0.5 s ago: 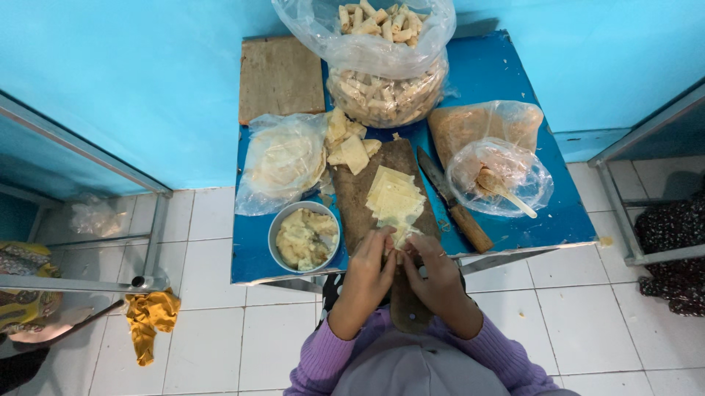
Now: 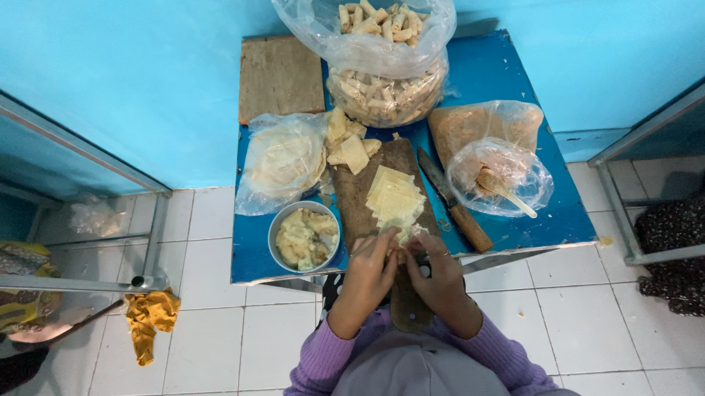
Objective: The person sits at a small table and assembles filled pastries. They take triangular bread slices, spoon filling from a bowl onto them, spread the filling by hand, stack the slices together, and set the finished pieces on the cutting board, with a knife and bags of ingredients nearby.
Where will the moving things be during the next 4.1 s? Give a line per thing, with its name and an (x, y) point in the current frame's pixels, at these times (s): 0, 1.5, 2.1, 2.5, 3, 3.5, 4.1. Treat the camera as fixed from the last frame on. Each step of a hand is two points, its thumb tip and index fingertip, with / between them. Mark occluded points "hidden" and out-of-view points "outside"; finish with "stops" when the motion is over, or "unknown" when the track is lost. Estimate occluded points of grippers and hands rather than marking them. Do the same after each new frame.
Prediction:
pale pastry wrapper: (403, 235) (398, 234) (395, 235) (398, 243) (396, 244) (394, 241) (409, 215)
left hand: (395, 252)/(397, 228) (392, 246)/(390, 220) (393, 252)/(394, 240) (391, 244)/(392, 238) (390, 239)/(389, 235) (385, 234)/(384, 222) (395, 236)/(379, 210)
right hand: (407, 253)/(419, 232) (409, 248)/(406, 215) (406, 250)/(403, 218) (407, 238)/(397, 216) (406, 239)/(395, 221) (400, 240)/(392, 221) (416, 216)/(428, 180)

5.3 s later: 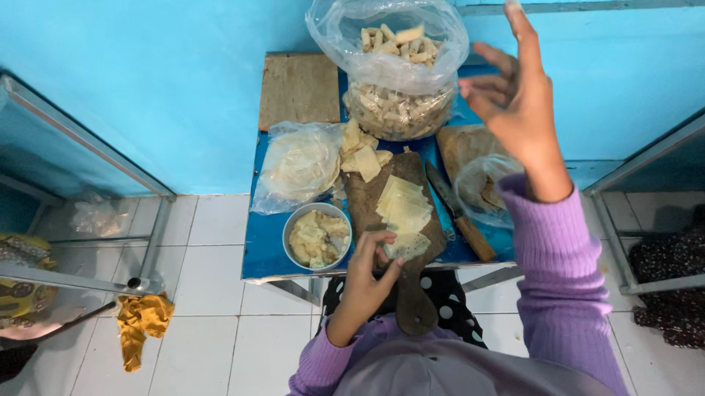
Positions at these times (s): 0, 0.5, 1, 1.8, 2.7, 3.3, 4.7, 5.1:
cream plastic spoon: hidden (509, 207) (515, 196) (513, 219) (425, 249) (509, 211) stops
left hand: (400, 260)/(393, 237) (395, 252)/(382, 247) (398, 249)/(392, 243) (392, 255)/(386, 240) (382, 250)/(365, 222) (390, 256)/(384, 231) (397, 260)/(400, 247) (400, 269)/(401, 253)
right hand: (466, 93)/(515, 14) (519, 217)/(533, 201) (528, 211)/(541, 196) (548, 227)/(562, 214) (451, 257)/(457, 249) (523, 219)/(544, 205) (408, 262)/(415, 238) (413, 263)/(412, 242)

